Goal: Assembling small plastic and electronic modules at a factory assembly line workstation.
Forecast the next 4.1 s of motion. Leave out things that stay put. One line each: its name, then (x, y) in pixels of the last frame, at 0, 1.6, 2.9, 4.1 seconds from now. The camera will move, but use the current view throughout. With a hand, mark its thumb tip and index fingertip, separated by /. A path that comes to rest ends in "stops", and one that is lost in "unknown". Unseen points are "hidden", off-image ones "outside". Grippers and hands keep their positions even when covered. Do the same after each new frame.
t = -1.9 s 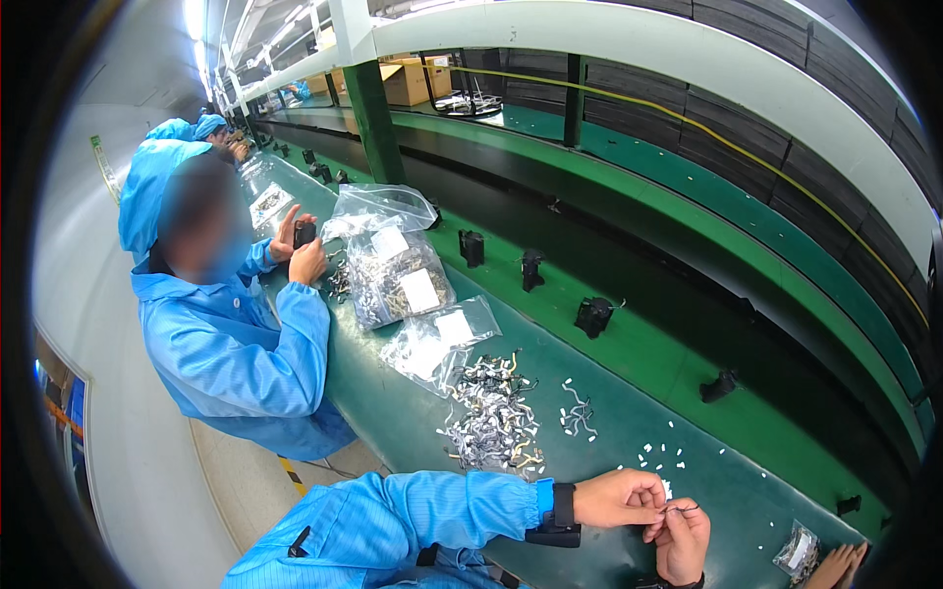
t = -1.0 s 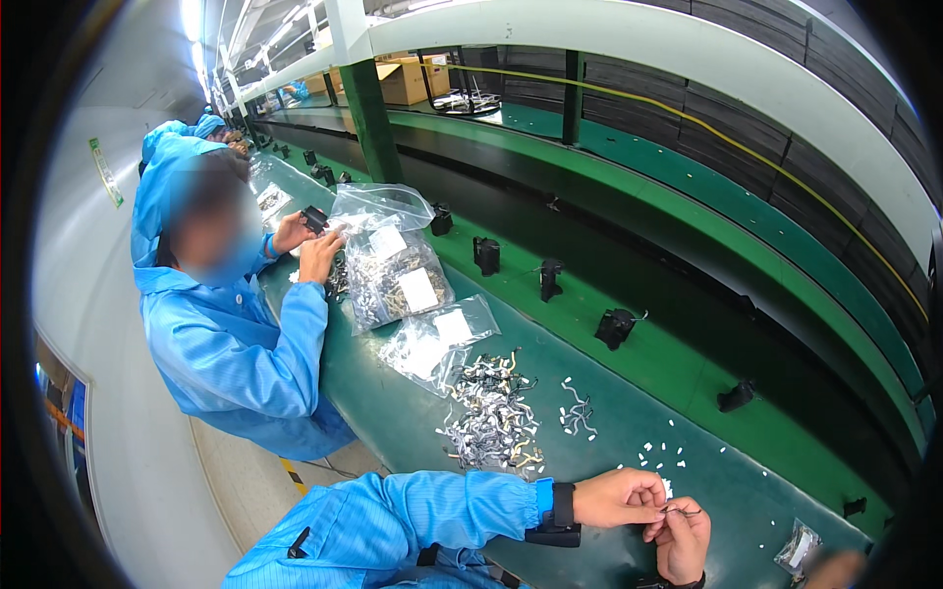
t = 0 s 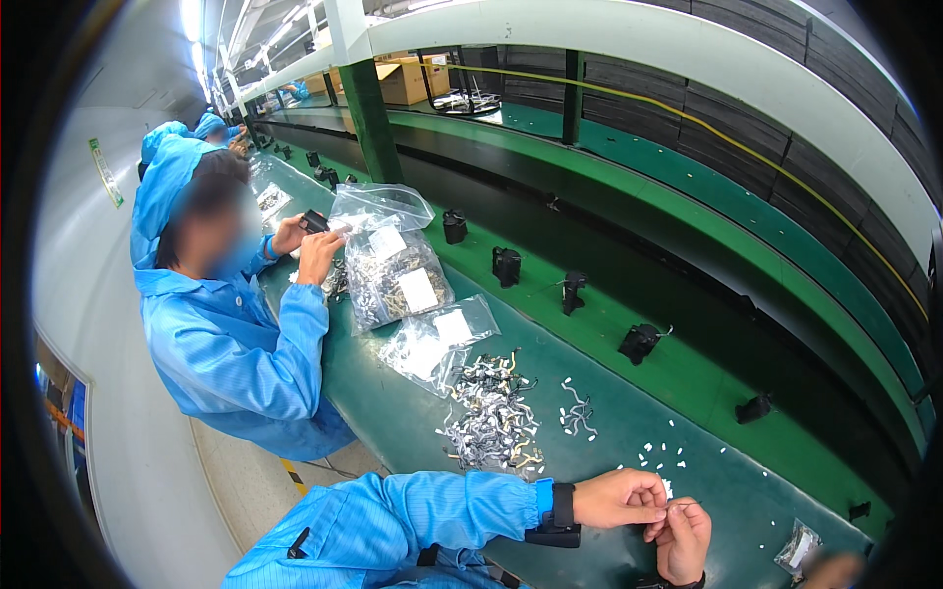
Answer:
left hand: (663, 516)/(660, 512) (659, 515)/(656, 511) (624, 481)/(655, 471) (656, 506)/(651, 512)

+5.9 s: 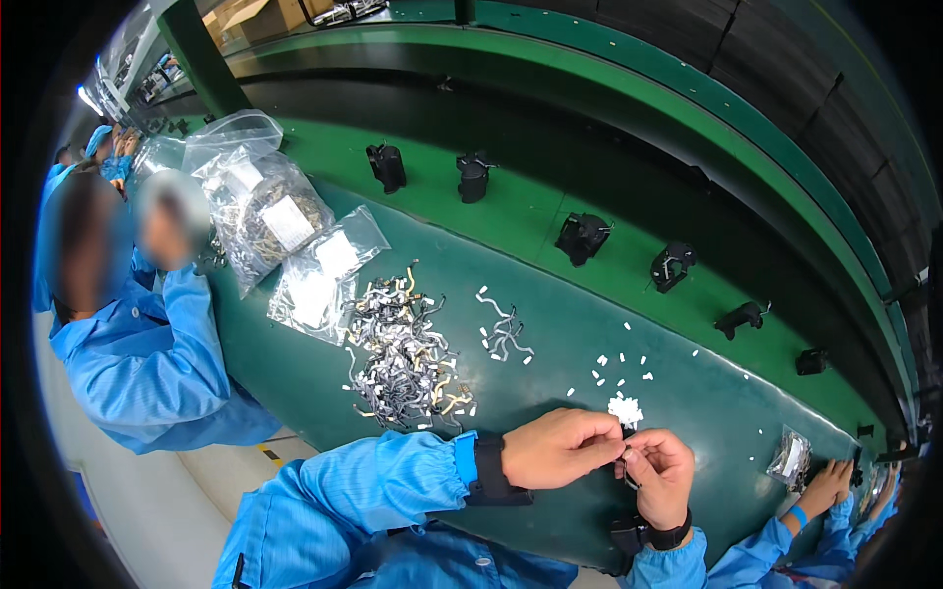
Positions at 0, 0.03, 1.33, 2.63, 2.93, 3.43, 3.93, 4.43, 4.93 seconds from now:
black and gold ribbon cable: (623, 454) (623, 453) (614, 434) (624, 432) (626, 432) (621, 432) (616, 432) stops
black plastic module housing: (582, 237) (582, 237) (582, 237) (664, 275) (669, 268) (707, 280) stops
right hand: (627, 455)/(627, 444) (627, 455)/(627, 444) (622, 454)/(621, 443) (685, 291)/(675, 260) (693, 288)/(676, 253) (753, 302)/(741, 252) (735, 382)/(737, 371) (619, 449)/(619, 435) (622, 447)/(624, 437)

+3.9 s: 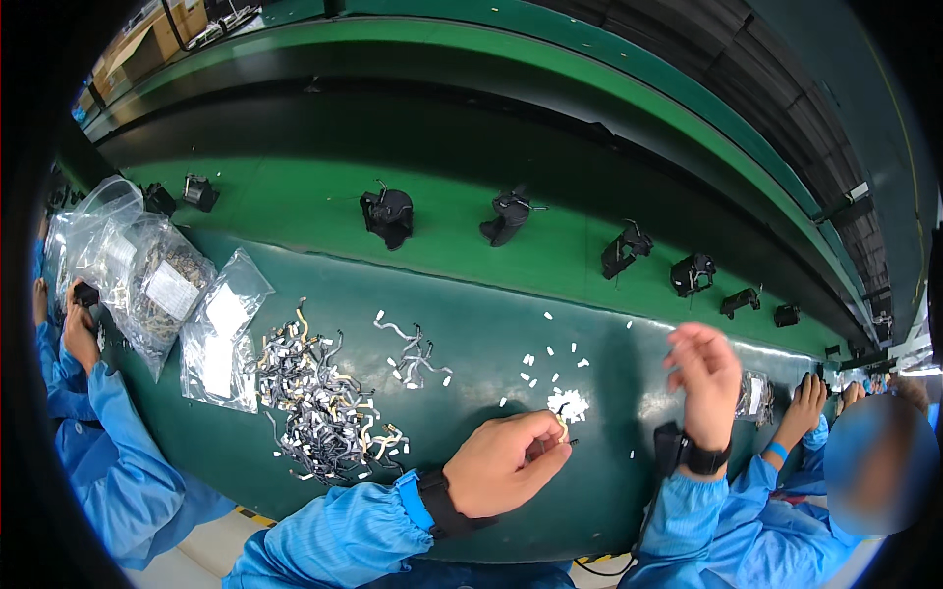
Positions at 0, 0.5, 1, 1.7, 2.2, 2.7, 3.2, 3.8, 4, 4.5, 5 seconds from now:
black and gold ribbon cable: (564, 430) (557, 422) (562, 422) (559, 420) (561, 420) (567, 418) (579, 431) (619, 428) (601, 407) stops
black plastic module housing: (200, 193) (200, 193) (200, 193) (200, 193) (200, 193) (200, 193) (200, 193) (200, 193) (200, 193) (200, 193) (328, 182)
left hand: (564, 454)/(558, 446) (560, 446)/(553, 442) (566, 443)/(558, 439) (564, 443)/(557, 438) (566, 443)/(563, 434) (572, 443)/(569, 430) (574, 446)/(575, 428) (570, 435)/(572, 423) (567, 437)/(571, 425) (345, 241)/(343, 213) (339, 193)/(333, 169)
right hand: (682, 347)/(681, 333) (572, 445)/(568, 431) (575, 442)/(574, 430) (575, 438)/(575, 428) (578, 434)/(579, 426) (582, 428)/(585, 422) (591, 423)/(588, 417) (623, 417)/(612, 413) (610, 400)/(603, 397) (598, 394)/(590, 391) (602, 402)/(592, 397)

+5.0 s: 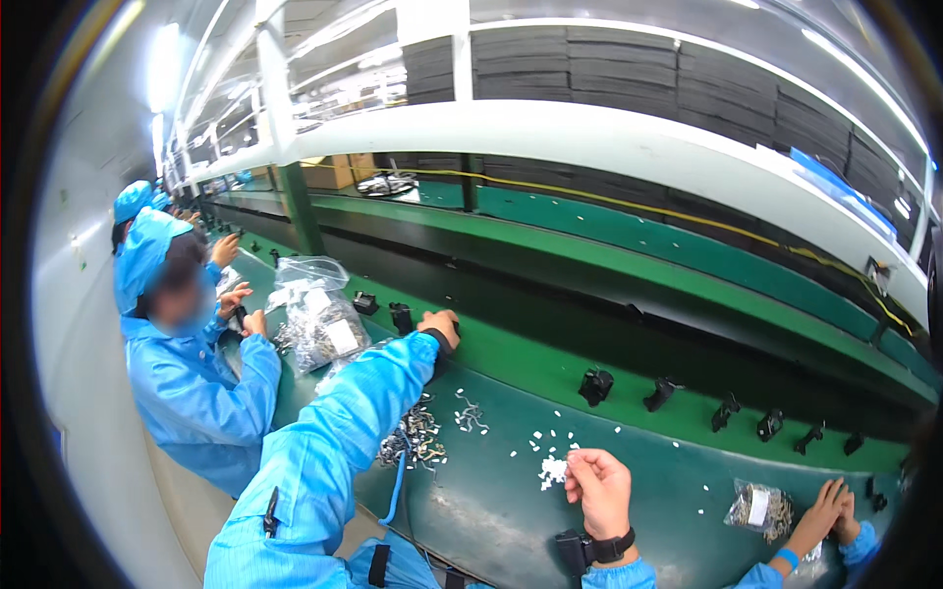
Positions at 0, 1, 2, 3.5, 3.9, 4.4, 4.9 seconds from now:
black and gold ribbon cable: (570, 464) (561, 486) (539, 508) (538, 498) (522, 511) (505, 518) (511, 513)
black plastic module housing: (451, 325) (538, 439) (540, 455) (520, 430) (516, 440) (514, 459) (511, 462)
left hand: (456, 335)/(456, 320) (516, 423)/(552, 447) (532, 453)/(543, 479) (524, 437)/(546, 457) (526, 443)/(540, 470) (541, 459)/(539, 509) (545, 458)/(544, 510)
right hand: (575, 458)/(571, 458) (580, 491)/(582, 489) (547, 512)/(552, 511) (544, 504)/(551, 480) (537, 510)/(542, 491) (522, 528)/(522, 511) (524, 526)/(521, 512)

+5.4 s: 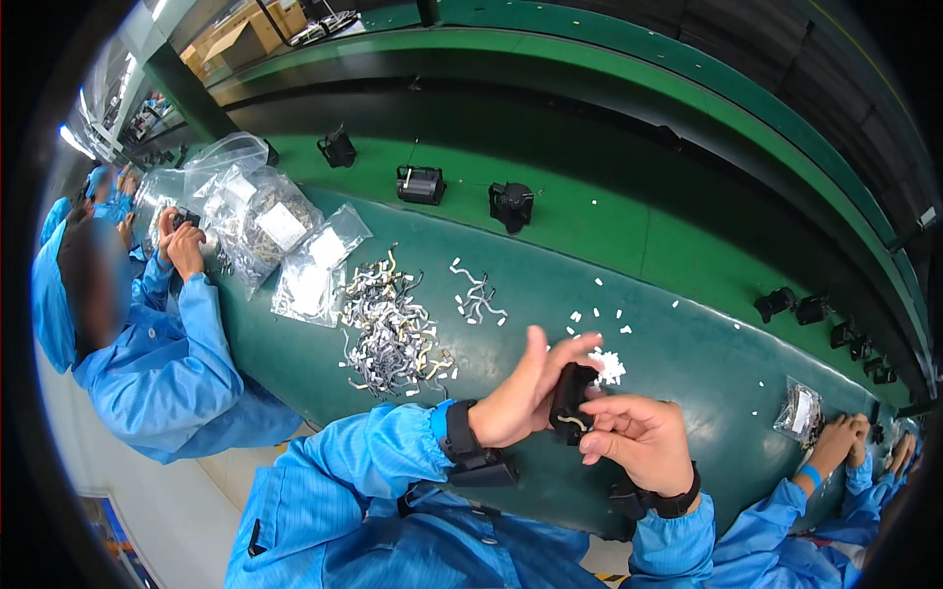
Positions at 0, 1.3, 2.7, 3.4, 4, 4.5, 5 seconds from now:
black and gold ribbon cable: (575, 421) (584, 435) (587, 406) (599, 426) (597, 432) (593, 427) (589, 421)
black plastic module housing: (573, 401) (580, 416) (594, 384) (577, 387) (573, 382) stops
left hand: (552, 335)/(596, 350) (588, 414)/(602, 402) (573, 412)/(588, 394) (566, 412)/(584, 406) (565, 412)/(581, 403) (562, 404)/(576, 400) (557, 406)/(575, 400)
right hand: (586, 445)/(582, 410) (596, 435)/(593, 424) (655, 394)/(665, 376) (608, 423)/(600, 418) (602, 429)/(596, 419) (598, 421)/(591, 408) (599, 417)/(592, 416)

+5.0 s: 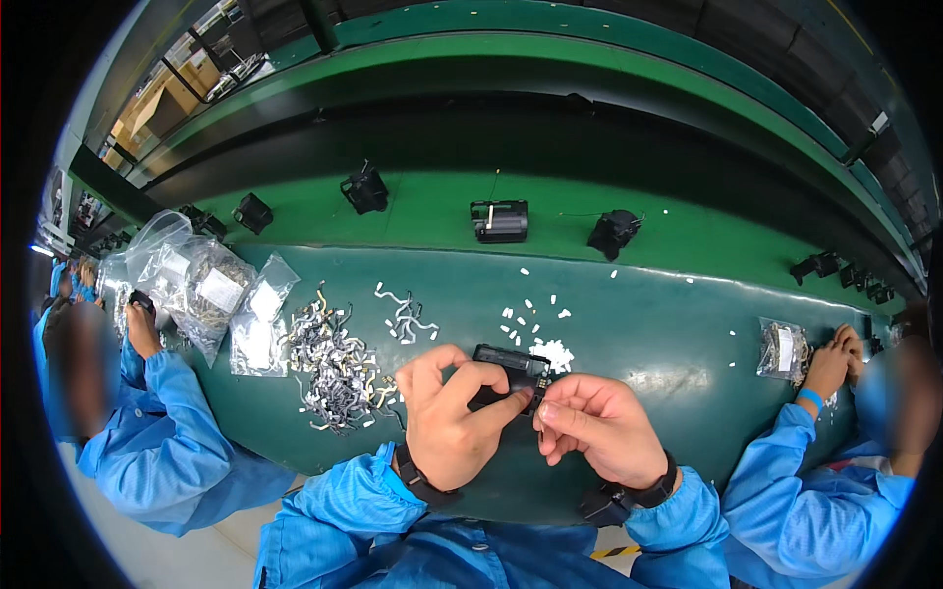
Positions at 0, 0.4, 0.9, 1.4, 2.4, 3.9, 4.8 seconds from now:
black plastic module housing: (508, 378) (506, 378) (508, 380) (507, 382) (533, 400) (539, 396) (549, 399)
left hand: (504, 407)/(519, 399) (504, 406)/(514, 401) (501, 413)/(518, 402) (490, 414)/(511, 408) (526, 434)/(526, 415) (524, 426)/(529, 404) (531, 426)/(533, 408)
right hand: (547, 411)/(541, 411) (541, 415)/(532, 414) (545, 412)/(540, 404) (546, 413)/(544, 406) (552, 416)/(551, 392) (517, 451)/(530, 450) (535, 459)/(554, 440)

